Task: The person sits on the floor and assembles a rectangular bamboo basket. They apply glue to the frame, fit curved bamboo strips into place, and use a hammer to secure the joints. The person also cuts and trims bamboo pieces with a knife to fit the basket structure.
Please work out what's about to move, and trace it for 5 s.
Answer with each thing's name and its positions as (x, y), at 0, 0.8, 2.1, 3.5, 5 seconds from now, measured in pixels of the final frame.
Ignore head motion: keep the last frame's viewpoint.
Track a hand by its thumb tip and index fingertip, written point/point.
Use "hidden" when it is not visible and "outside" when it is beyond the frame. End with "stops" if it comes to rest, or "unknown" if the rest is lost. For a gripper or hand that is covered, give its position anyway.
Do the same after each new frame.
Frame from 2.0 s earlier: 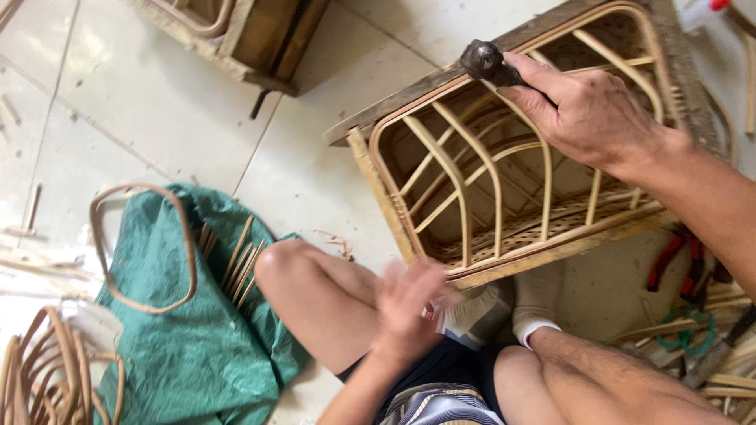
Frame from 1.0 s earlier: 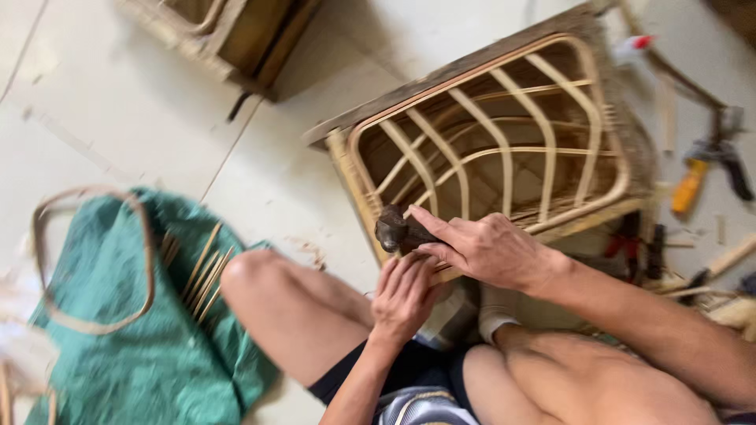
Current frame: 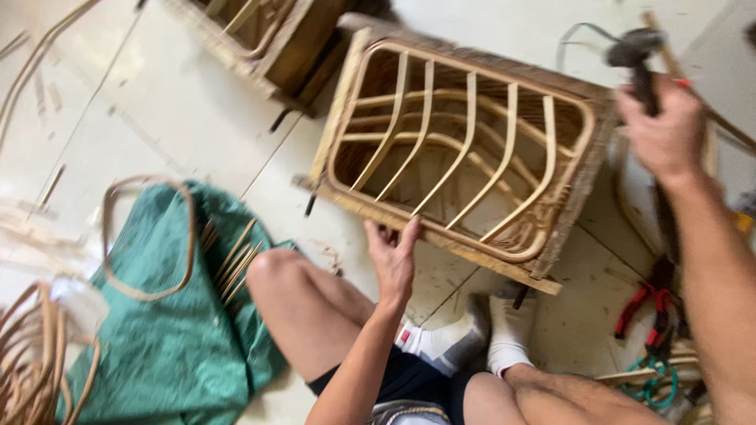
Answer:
bamboo basket in wooden mold: (458, 153) (482, 142) (478, 138) (466, 161) (481, 146)
hammer with dark handle: (650, 112) (636, 293) (483, 222) (614, 338) (580, 325)
left hand: (412, 220)/(390, 207) (394, 149)/(377, 124) (334, 240)/(368, 225) (407, 281)/(397, 245) (415, 278)/(406, 244)
right hand: (627, 93)/(634, 93) (625, 273)/(630, 271) (491, 215)/(483, 192) (604, 332)/(600, 330) (574, 322)/(582, 319)

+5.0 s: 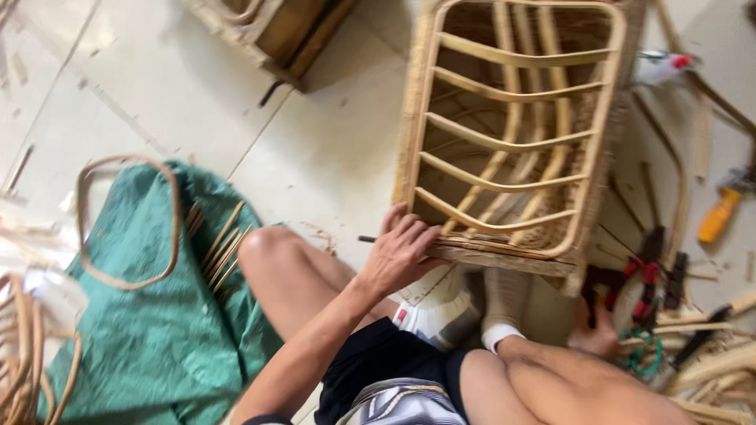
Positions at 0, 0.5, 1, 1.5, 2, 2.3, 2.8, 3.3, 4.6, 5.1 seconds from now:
bamboo basket in wooden mold: (517, 130) (502, 132) (495, 136) (494, 128) (494, 128) (494, 128) (515, 126) (514, 134) (504, 131) (513, 134)
hammer with dark handle: (593, 307) (588, 315) (588, 315) (588, 315) (588, 315) (588, 315) (588, 315) (588, 315) (562, 18) (528, 9)
white glue bottle with red nozzle: (661, 67) (661, 67) (672, 76) (660, 28) outside outside (701, 116) (693, 139) (712, 130) (712, 130)
left hand: (445, 262)/(439, 227) (446, 265)/(441, 234) (443, 269)/(440, 234) (426, 203)/(414, 186) (500, 56)/(495, 1) (518, 63)/(511, 14) (492, 57)/(485, 11) (480, 48)/(469, 14) (456, 54)/(451, 0) (437, 75)/(393, 54)
right hand: (583, 305)/(590, 302) (612, 287)/(617, 283) (646, 85)/(674, 77) (640, 61)/(672, 36) (589, 31)/(609, 13) (638, 38)/(655, 24) (673, 128)/(704, 123) (663, 145)/(696, 138) (550, 22)/(546, 19) (523, 12)/(514, 16)

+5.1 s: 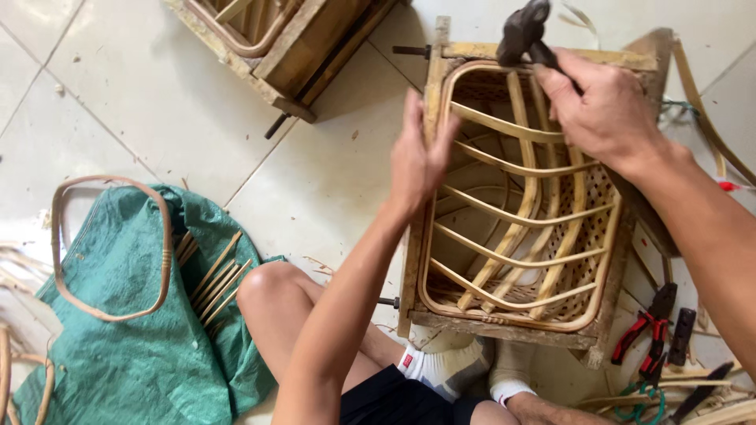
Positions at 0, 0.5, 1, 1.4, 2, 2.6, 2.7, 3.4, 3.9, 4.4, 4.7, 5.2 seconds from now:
hammer with dark handle: (565, 85) (532, 87) (499, 103) outside (605, 310) (584, 366) stops
white glue bottle with red nozzle: (721, 185) (721, 185) (721, 185) (721, 185) (721, 185) (751, 180) outside (563, 81) (546, 66) (558, 65) (594, 71) (628, 78)
left hand: (454, 122)/(407, 90) (449, 167)/(414, 136) (403, 148)/(424, 160) (409, 153)/(421, 159) (426, 158)/(424, 154) (420, 154)/(419, 156) (426, 158)/(421, 144) (449, 93)/(415, 71) (447, 94)/(418, 75) (450, 92)/(416, 71) (451, 92)/(413, 67) (451, 91)/(408, 65)
right hand: (553, 75)/(541, 72) (506, 60)/(503, 69) (475, 76)/(470, 68) (749, 240)/(749, 216) (595, 311)/(605, 297) (746, 163)/(748, 167) outside/(755, 147) (557, 109)/(576, 75) (551, 89)/(560, 57) (564, 84)/(575, 57) (594, 93)/(607, 65) (622, 97)/(638, 71)

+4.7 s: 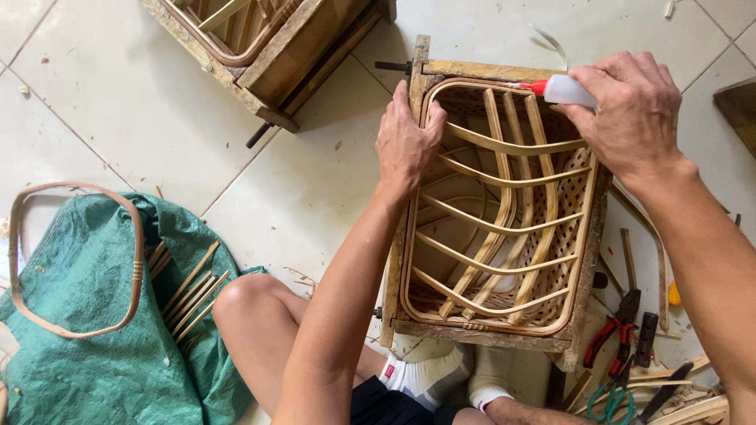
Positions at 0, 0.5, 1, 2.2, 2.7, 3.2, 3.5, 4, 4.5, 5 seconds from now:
bamboo basket in wooden mold: (502, 207) (500, 205) (498, 204) (492, 201) (492, 198) (495, 197) (494, 199) (497, 197) (498, 191) (496, 190)
white glue bottle with red nozzle: (567, 90) (595, 97) (633, 97) (630, 175) (617, 178) (612, 223) (608, 224) (598, 265) (591, 307) (584, 308)
left hand: (436, 105)/(399, 81) (435, 104)/(394, 78) (437, 102)/(394, 73) (436, 99)/(392, 68) (438, 100)/(392, 68) (435, 101)/(391, 72) (438, 102)/(393, 68) (436, 101)/(390, 67) (437, 98)/(392, 66) (436, 96)/(399, 75)
right hand: (565, 110)/(576, 86) (590, 114)/(603, 92) (626, 112)/(640, 92) (622, 180)/(617, 174) (623, 174)/(605, 183) (615, 225)/(603, 231) (609, 223)/(599, 231) (602, 262)/(590, 267) (593, 307)/(582, 310) (589, 307)/(579, 313)

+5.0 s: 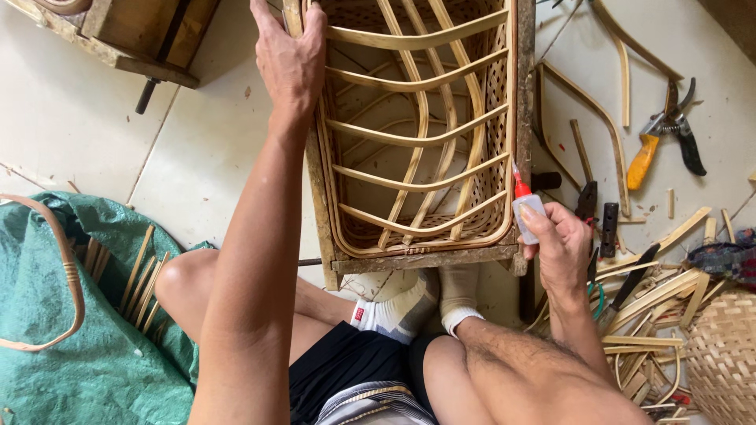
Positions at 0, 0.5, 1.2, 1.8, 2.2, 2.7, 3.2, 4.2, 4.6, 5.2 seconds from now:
bamboo basket in wooden mold: (418, 109) (419, 119) (415, 123) (426, 122) (423, 121) (431, 116) (433, 128) (429, 133) (435, 131) (422, 125)
white glue bottle with red nozzle: (528, 215) (532, 253) (524, 286) (546, 262) (548, 258) (544, 265) (508, 259) (470, 257) (476, 259) (430, 256)
left hand: (312, 10)/outside (314, 53)/(281, 36) (362, 268)/(331, 238) (374, 274)/(327, 233) (377, 273)/(328, 233) (368, 273)/(328, 233) (347, 265)/(312, 235) (350, 246)/(317, 213) (345, 243)/(316, 214) (327, 242)/(313, 220)
right hand: (531, 212)/(525, 221) (532, 250)/(527, 260) (525, 283)/(521, 290) (546, 278)/(549, 245) (554, 274)/(553, 241) (543, 283)/(548, 248) (513, 275)/(511, 246) (476, 268)/(470, 240) (478, 269)/(473, 241) (442, 271)/(431, 241)

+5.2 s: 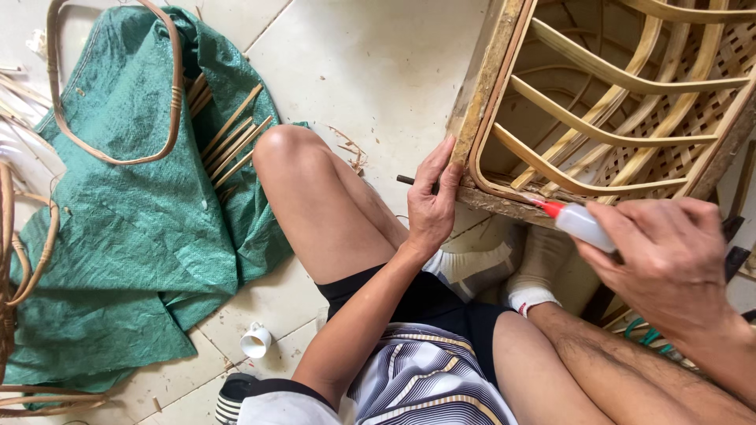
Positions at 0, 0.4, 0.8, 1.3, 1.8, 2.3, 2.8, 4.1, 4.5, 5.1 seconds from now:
bamboo basket in wooden mold: (620, 83) (617, 78) (629, 58) (622, 30) (604, 29) (623, 13) (624, 0) outside (642, 9) (633, 15)
white glue bottle with red nozzle: (581, 224) (571, 222) (579, 214) (543, 56) (515, 40) outside outside outside outside outside
left hand: (457, 167)/(451, 139) (456, 167)/(450, 139) (455, 164)/(453, 136) (452, 132)/(451, 102) (448, 129)/(446, 100) (439, 120)/(443, 102) (440, 119)/(444, 101) (435, 127)/(441, 110) stops
right hand: (584, 246)/(599, 208) (571, 241)/(581, 205) (586, 234)/(589, 192) (566, 60)/(533, 31) (531, 23)/(509, 1) outside outside outside unknown

